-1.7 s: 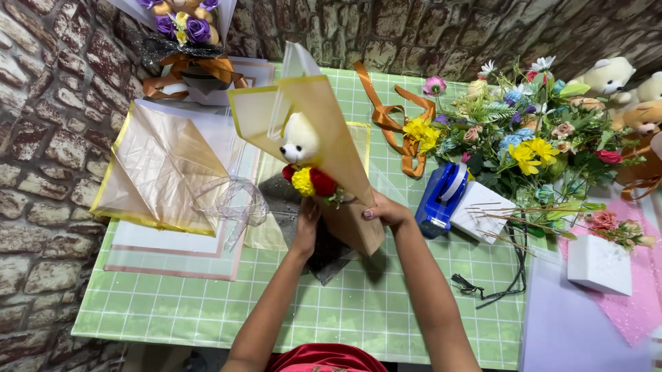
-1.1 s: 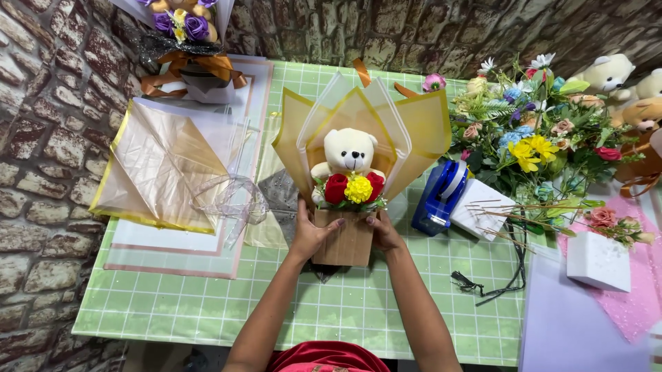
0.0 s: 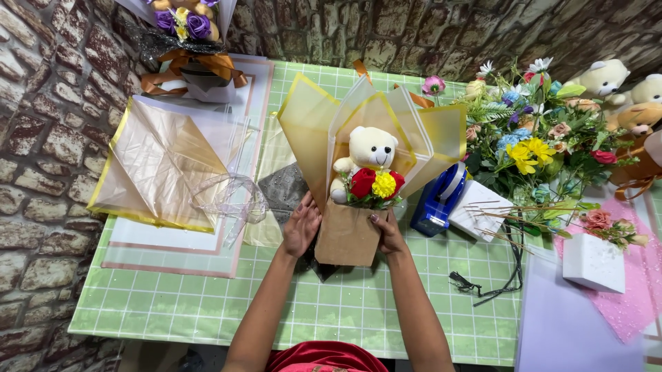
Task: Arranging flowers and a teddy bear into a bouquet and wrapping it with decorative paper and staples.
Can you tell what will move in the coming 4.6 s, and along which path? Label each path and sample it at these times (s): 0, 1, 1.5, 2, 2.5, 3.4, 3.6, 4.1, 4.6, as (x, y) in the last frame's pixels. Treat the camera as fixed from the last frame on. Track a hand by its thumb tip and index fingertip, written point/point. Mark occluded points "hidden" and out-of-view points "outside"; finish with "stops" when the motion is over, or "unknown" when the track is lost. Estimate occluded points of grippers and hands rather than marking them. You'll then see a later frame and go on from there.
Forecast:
white teddy bear bouquet in cardboard box with gold wrap: (364, 178) (346, 160) (340, 153) (350, 160) (361, 165) stops
left hand: (303, 205)/(317, 185) (337, 225)/(305, 192) (322, 216)/(307, 182) (330, 219)/(325, 183) (335, 230)/(339, 193) (335, 227)/(334, 193) (336, 228)/(335, 193) (334, 228)/(336, 192) (335, 235)/(337, 195)
right hand: (370, 214)/(376, 198) (351, 186)/(353, 182) (361, 217)/(364, 196) (455, 237)/(456, 228) (440, 220)/(443, 219) (434, 236)/(434, 238) (435, 238)/(435, 240) (399, 220)/(395, 219) (352, 191)/(372, 163)

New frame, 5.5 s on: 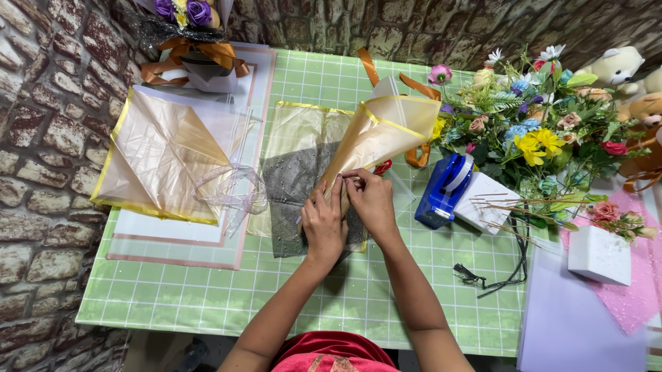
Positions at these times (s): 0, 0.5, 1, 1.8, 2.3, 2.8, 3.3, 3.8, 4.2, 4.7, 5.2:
white teddy bear bouquet in cardboard box with gold wrap: (366, 150) (363, 147) (356, 148) (368, 153) (358, 168) (356, 165) (358, 167) (357, 170) (335, 190) (318, 195) (311, 181)
left hand: (339, 225)/(339, 178) (337, 222)/(335, 177) (331, 209)/(321, 171) (342, 213)/(334, 186) (314, 185)/(326, 173) (306, 180)/(320, 169) (301, 181)/(308, 167) (348, 220)/(335, 190) (296, 229)/(288, 182) (273, 231)/(266, 183) (276, 221)/(261, 176)
right hand: (348, 182)/(342, 177) (345, 177)/(361, 165) (357, 202)/(376, 190) (370, 202)/(393, 173) (364, 215)/(386, 186) (364, 212)/(384, 184) (361, 214)/(380, 187) (357, 216)/(393, 185) (379, 206)/(380, 189) (363, 218)/(356, 207) (364, 214)/(375, 187)

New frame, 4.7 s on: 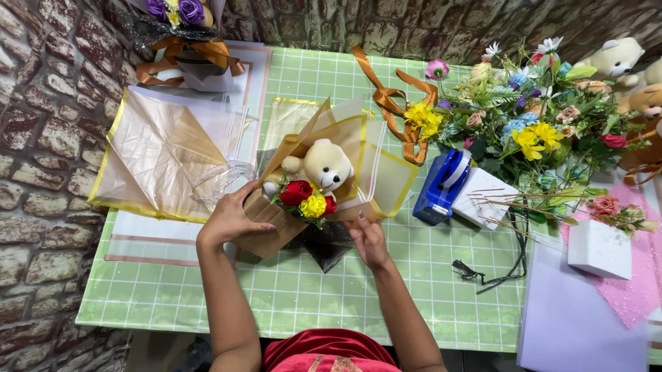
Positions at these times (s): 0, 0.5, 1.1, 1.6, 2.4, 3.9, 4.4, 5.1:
white teddy bear bouquet in cardboard box with gold wrap: (313, 192) (307, 178) (208, 142) (239, 153) (325, 194) (330, 169) stops
yellow flower stem: (536, 139) (536, 139) (536, 139) (536, 139) (536, 139) (536, 139) (536, 139) (620, 104)
left hand: (270, 230)/(262, 181) (272, 219)/(257, 174) (232, 184)/(207, 181) (247, 207)/(225, 190) (293, 224)/(282, 169) (416, 287)/(427, 282) (441, 177)/(443, 167) (482, 153)/(489, 136)
right hand: (360, 214)/(353, 204) (361, 211)/(372, 184) (352, 217)/(356, 194) (352, 215)/(355, 194) (390, 241)/(425, 222) (576, 220)/(576, 221) (497, 151)/(493, 139) (525, 137)/(524, 131)

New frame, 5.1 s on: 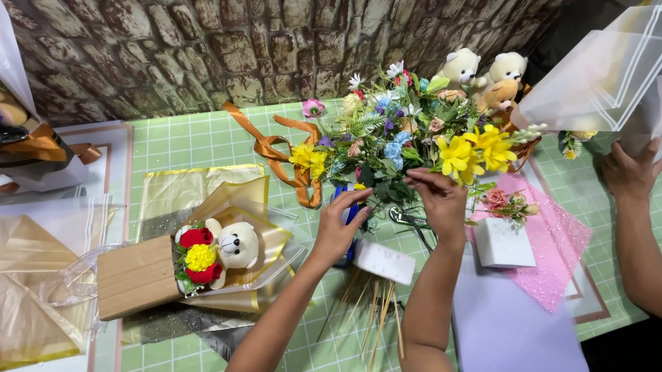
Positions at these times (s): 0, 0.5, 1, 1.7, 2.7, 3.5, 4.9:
yellow flower stem: (471, 153) (336, 133) (293, 124) (327, 123) (341, 119) (299, 120) (290, 164)
yellow flower stem: (308, 160) (308, 160) (308, 160) (308, 160) (341, 138) (318, 157) (301, 192)
small loose yellow blossom: (360, 188) (360, 188) (360, 188) (360, 188) (360, 188) (392, 181) (423, 188)
white foam block with wooden skewers: (384, 261) (390, 251) (405, 234) (399, 236) stops
left hand: (369, 206)/(372, 188) (334, 200)/(343, 192) (316, 197)/(322, 188) (328, 191)/(335, 184) (366, 153)/(347, 154) (325, 182)/(315, 192) (308, 212)/(300, 224)
right hand: (410, 181)/(407, 175) (389, 266)/(390, 214) (427, 218)/(423, 199) (410, 190)/(399, 185) (405, 184)/(404, 180) (387, 193)/(380, 184) (429, 170)/(428, 164)

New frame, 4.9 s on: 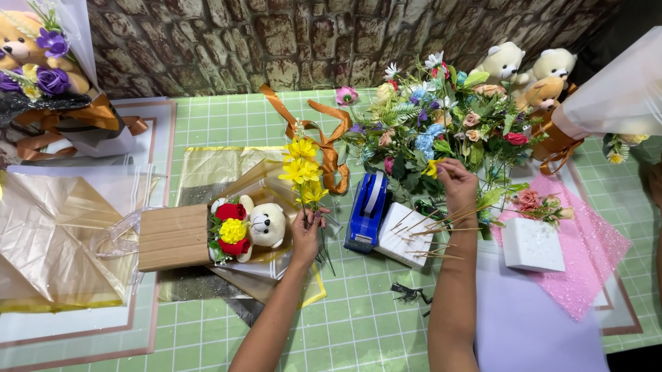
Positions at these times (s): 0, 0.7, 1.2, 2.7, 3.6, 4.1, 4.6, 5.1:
yellow flower stem: (301, 162) (288, 159) (277, 164) (269, 169) (274, 176) (280, 173) (275, 170) (272, 191)
yellow flower stem: (311, 191) (293, 193) (282, 196) (277, 200) (281, 204) (286, 203) (283, 193) (287, 224)
small loose yellow blossom: (432, 168) (410, 220) (449, 201) (303, 217) (308, 222) (310, 220) (309, 218) (312, 267)
left hand: (318, 211)/(311, 223) (302, 213)/(296, 218) (293, 214)/(290, 220) (284, 219)/(279, 211) (285, 222)/(285, 210) (288, 222)/(289, 210) (291, 216)/(287, 204) (271, 261)/(271, 237)
right hand: (436, 167)/(435, 161) (413, 219)/(418, 217) (455, 206)/(457, 205) (303, 211)/(306, 201) (306, 212)/(310, 203) (308, 210)/(312, 201) (310, 213)/(316, 203) (309, 254)/(303, 248)

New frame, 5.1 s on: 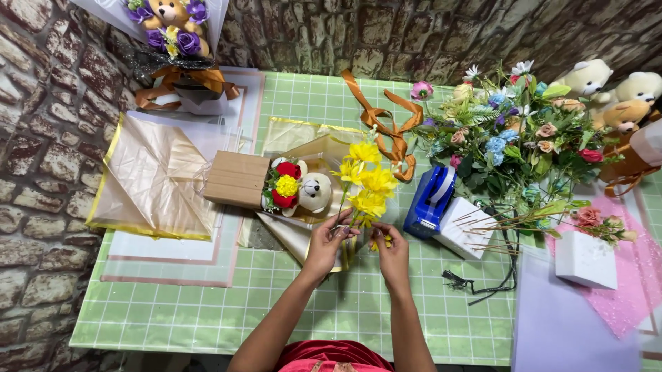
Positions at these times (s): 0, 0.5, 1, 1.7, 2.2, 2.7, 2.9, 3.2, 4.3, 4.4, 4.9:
yellow flower stem: (358, 165) (350, 179) (322, 172) (370, 204) (367, 202) (364, 197) (367, 203) (364, 209) (354, 214) (352, 214) (360, 216)
yellow flower stem: (372, 196) (370, 211) (385, 193) (396, 186) stops
small loose yellow blossom: (382, 241) (377, 243) (392, 231) (374, 238) (376, 238) (378, 240) (378, 241) (377, 242) (371, 245) (372, 243) (380, 240)
left hand: (347, 228)/(350, 207) (343, 241)/(342, 225) (320, 225)/(334, 232) (350, 245)/(359, 246) (352, 242)/(353, 232) (348, 234)/(354, 230) (350, 236)/(356, 233) (353, 242)/(350, 230) (350, 231)/(350, 222) (351, 231)/(348, 219) (349, 230)/(341, 224)
right hand: (378, 229)/(373, 222) (358, 231)/(359, 219) (379, 217)/(387, 216) (347, 226)/(343, 229) (354, 223)/(349, 232) (356, 227)/(357, 224) (357, 228)/(357, 225) (358, 233)/(360, 235) (350, 236)/(352, 233) (354, 240)/(355, 226) (373, 242)/(383, 228)

